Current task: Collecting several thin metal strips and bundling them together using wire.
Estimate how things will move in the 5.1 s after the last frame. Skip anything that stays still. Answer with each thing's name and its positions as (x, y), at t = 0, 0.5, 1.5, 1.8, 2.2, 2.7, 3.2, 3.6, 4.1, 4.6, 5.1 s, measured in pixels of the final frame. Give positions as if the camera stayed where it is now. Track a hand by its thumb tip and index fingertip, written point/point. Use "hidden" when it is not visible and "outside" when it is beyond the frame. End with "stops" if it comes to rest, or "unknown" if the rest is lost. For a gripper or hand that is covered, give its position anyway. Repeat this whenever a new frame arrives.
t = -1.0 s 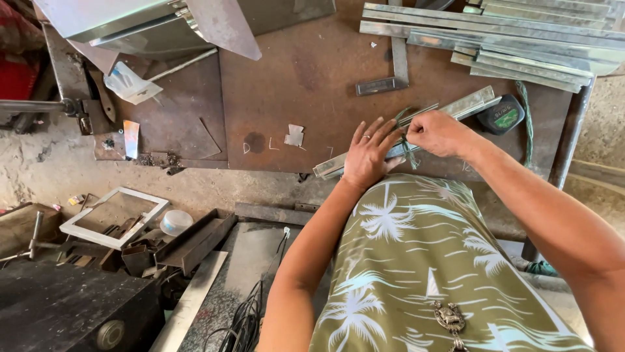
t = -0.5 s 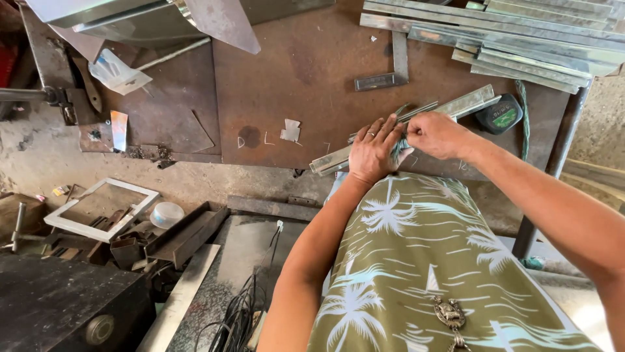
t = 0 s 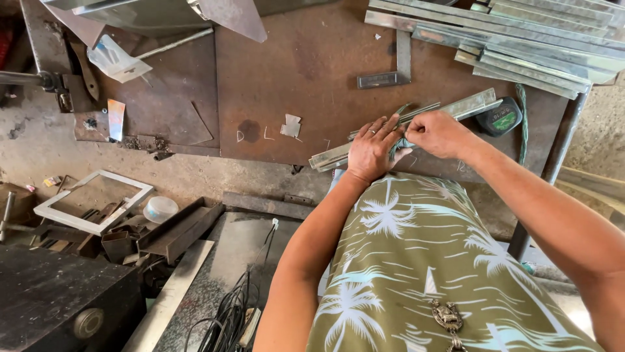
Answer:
bundle of metal strips: (406, 131) (406, 131) (403, 131) (403, 131) (404, 129) (405, 129) (406, 130) (403, 131) (404, 133) (370, 161) (378, 119)
green twine: (398, 142) (396, 143) (394, 142) (393, 142) (393, 141) (399, 139) (407, 125) (395, 119) (394, 135) (390, 163) (424, 149)
left hand: (407, 148)/(401, 126) (406, 149)/(399, 126) (406, 149)/(399, 126) (403, 148)/(397, 126) (399, 147)/(396, 127) (399, 149)/(396, 127) (407, 150)/(399, 129) (405, 150)/(394, 128) (398, 156)/(392, 117) (372, 162)/(373, 147) (402, 175)/(359, 116)
right hand: (409, 136)/(414, 137) (417, 141)/(405, 138) (417, 138)/(408, 135) (413, 144)/(407, 143) (404, 143)/(407, 146) (410, 138)/(410, 136) (424, 124)/(422, 125) (393, 97)/(395, 103) (396, 138)/(398, 140) (389, 192)/(376, 131) (392, 171)/(383, 114)

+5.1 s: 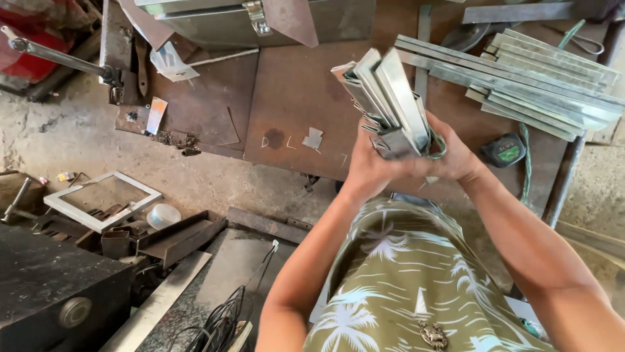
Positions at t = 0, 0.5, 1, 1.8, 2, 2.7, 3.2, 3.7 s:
bundle of metal strips: (398, 119) (421, 159) (415, 155) (416, 154) (414, 161) (406, 161) (409, 149) (414, 140)
green twine: (437, 149) hidden hidden (440, 135) (440, 136) (440, 142) (441, 146) hidden
left hand: (419, 163)/(382, 116) (422, 164)/(405, 120) (421, 157)/(399, 117) (392, 141)/(380, 121) (403, 134)/(393, 117) (387, 134)/(385, 124) (386, 133)/(374, 119) (386, 149)/(370, 126)
right hand: (407, 170)/(402, 121) (423, 124)/(401, 133) (416, 125)/(400, 127) (444, 125)/(438, 100) (416, 134)/(407, 111) (416, 141)/(410, 115) (431, 126)/(414, 109) (443, 128)/(422, 112)

